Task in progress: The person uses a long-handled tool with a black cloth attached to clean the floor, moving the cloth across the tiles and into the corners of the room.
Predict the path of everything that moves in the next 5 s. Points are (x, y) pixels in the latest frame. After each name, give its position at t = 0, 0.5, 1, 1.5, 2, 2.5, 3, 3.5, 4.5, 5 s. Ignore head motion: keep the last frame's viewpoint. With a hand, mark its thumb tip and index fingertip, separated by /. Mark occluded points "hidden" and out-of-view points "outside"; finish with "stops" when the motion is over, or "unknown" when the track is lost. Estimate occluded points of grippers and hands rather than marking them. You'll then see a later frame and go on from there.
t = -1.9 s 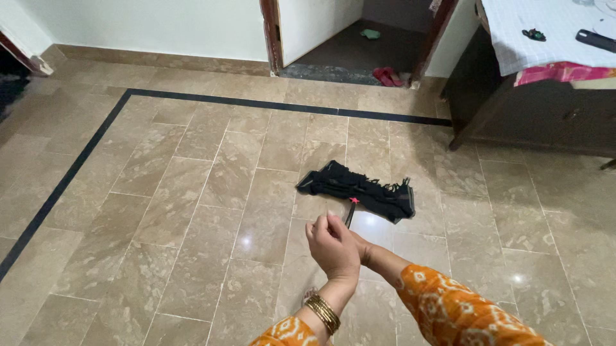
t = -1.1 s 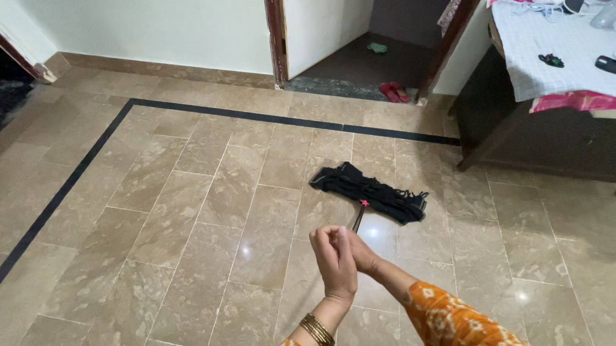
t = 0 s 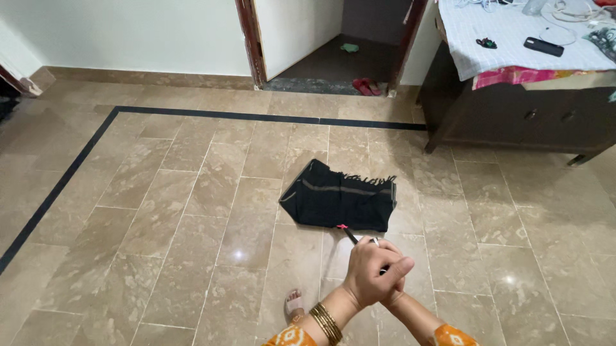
long-handled mop with black cloth: (341, 206) (336, 221) (331, 190) (331, 189) (333, 205) (336, 198) (335, 199) (333, 197) (338, 200) (336, 202)
left hand: (416, 267)/(397, 288) (409, 301)/(393, 304) (359, 217)/(361, 239) (375, 210)/(391, 241) (362, 221)/(379, 244) (368, 230)/(378, 255) (361, 214)/(371, 238) (362, 226)/(368, 245) (358, 222)/(367, 238) (356, 215)/(370, 234)
right hand: (372, 260)/(369, 255) (359, 286)/(354, 292) (351, 246)/(340, 240) (377, 260)/(373, 258) (364, 250)/(365, 252) (361, 255)/(361, 259) (359, 240)/(357, 245) (361, 246)/(357, 251) (360, 243)/(354, 245) (366, 250)/(361, 252)

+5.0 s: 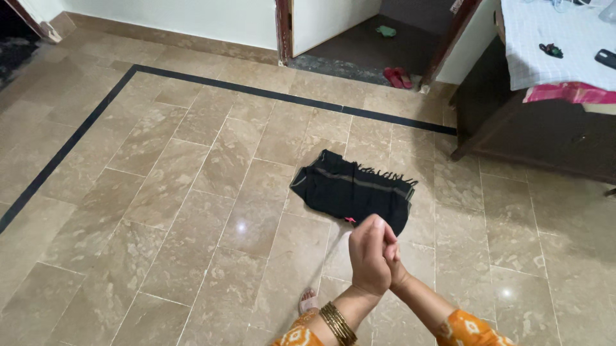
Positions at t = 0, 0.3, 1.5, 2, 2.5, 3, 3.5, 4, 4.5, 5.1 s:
long-handled mop with black cloth: (352, 197) (354, 194) (350, 145) (359, 149) (370, 192) (396, 220) (390, 208) (391, 156) (378, 140) (410, 68)
left hand: (376, 221)/(387, 243) (384, 222)/(387, 240) (365, 187)/(369, 203) (419, 200)/(408, 199) (422, 237)/(416, 243) (455, 279)/(443, 286) (462, 337)/(441, 340) (445, 264)/(425, 268) (442, 205)/(427, 214) (472, 115)/(468, 124)
right hand: (374, 249)/(368, 249) (368, 234)/(364, 235) (363, 210)/(361, 213) (396, 213)/(395, 216) (389, 242)/(389, 245) (396, 261)/(395, 265) (392, 291)/(394, 296) (408, 237)/(404, 227) (408, 195)/(397, 188) (426, 137)/(419, 148)

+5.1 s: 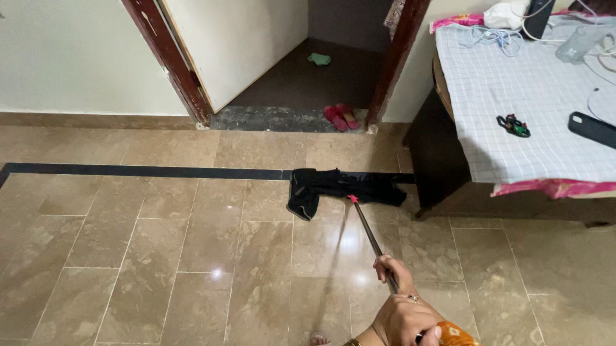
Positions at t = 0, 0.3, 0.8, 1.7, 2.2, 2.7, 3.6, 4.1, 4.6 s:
long-handled mop with black cloth: (349, 191) (353, 154) (330, 142) (228, 157) (284, 149) (319, 170) (240, 324) (244, 265) (238, 186)
left hand: (435, 331)/(431, 331) (432, 245)/(426, 251) (372, 210)/(362, 227) (317, 182)/(311, 199) (406, 183)/(401, 201) (379, 234)/(372, 251) outside outside (335, 266)/(337, 270)
right hand: (385, 257)/(378, 271) (382, 217)/(376, 212) (342, 207)/(344, 206) (284, 201)/(277, 196) (358, 184)/(352, 188) (349, 221)/(344, 221) (285, 325)/(285, 327) (297, 294)/(299, 298) (296, 237)/(299, 239)

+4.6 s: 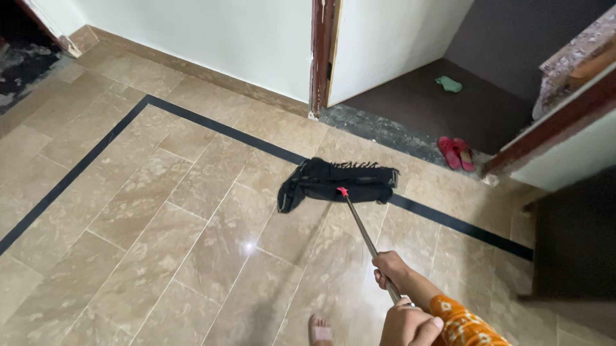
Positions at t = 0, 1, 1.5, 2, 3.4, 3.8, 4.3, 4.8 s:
long-handled mop with black cloth: (340, 186) (290, 125) (345, 144) (393, 186) (236, 263) (265, 195) (249, 135) (224, 109)
left hand: (437, 329)/(434, 332) (354, 198)/(350, 220) (437, 253)/(432, 267) (437, 267)/(421, 295) outside (328, 311)/(317, 326) (335, 232)/(330, 247) (288, 173)/(291, 199)
right hand: (374, 262)/(377, 265) (312, 190)/(314, 192) (383, 216)/(389, 222) (390, 243)/(398, 251) (291, 302)/(290, 314) (312, 254)/(311, 263) (306, 213)/(305, 214) (273, 178)/(276, 179)

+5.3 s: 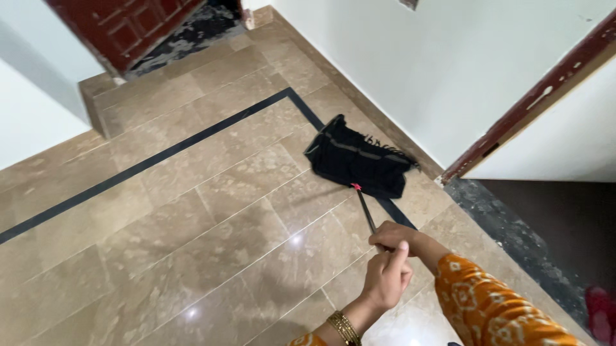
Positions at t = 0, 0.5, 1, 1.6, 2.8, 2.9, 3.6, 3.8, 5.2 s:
long-handled mop with black cloth: (359, 167) (350, 222) (347, 225) (358, 159) (353, 130) (354, 138) (357, 224) (370, 254) (354, 165)
left hand: (402, 241)/(395, 289) (397, 291)/outside (438, 324)/outside (459, 248)/(447, 278) (352, 156)/(377, 191) (343, 164)/(371, 199) (303, 226)/(337, 277) (337, 260)/(357, 298) (437, 104)/(428, 144)
right hand: (380, 249)/(379, 246) (363, 298)/(367, 293) (373, 285)/(378, 292) (392, 229)/(392, 236) (353, 190)/(349, 192) (351, 197)/(347, 198) (345, 258)/(336, 251) (341, 275)/(336, 247) (377, 184)/(378, 183)

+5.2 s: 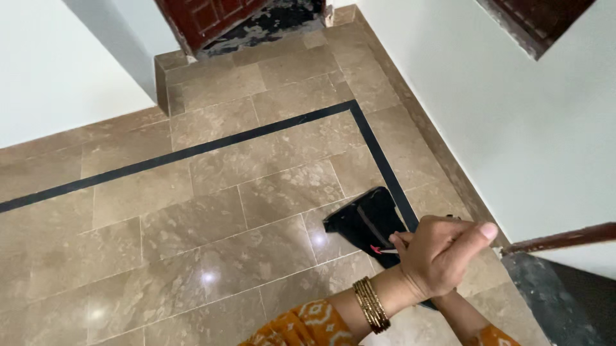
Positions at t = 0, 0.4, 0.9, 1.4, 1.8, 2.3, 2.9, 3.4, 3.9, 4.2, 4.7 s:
long-handled mop with black cloth: (371, 228) (371, 204) (375, 218) (395, 290) (397, 261) (413, 187) (395, 124) (379, 142) (371, 178) (378, 166) (369, 111)
left hand: (483, 229)/(457, 264) (456, 278)/(429, 304) (452, 280)/(437, 322) outside outside (546, 322)/(516, 332) (431, 183)/(418, 200) (418, 231)/(405, 249) (505, 299)/(475, 307) (497, 316)/(470, 318) (470, 191)/(447, 210)
right hand: (396, 242)/(398, 240) (379, 235)/(386, 230) (415, 254)/(405, 249) (446, 342)/(422, 334) (419, 318)/(419, 310) (426, 250)/(425, 247) (385, 179)/(388, 178) (372, 213)/(373, 210) (420, 250)/(405, 240) (412, 249)/(406, 249) (398, 179)/(392, 180)

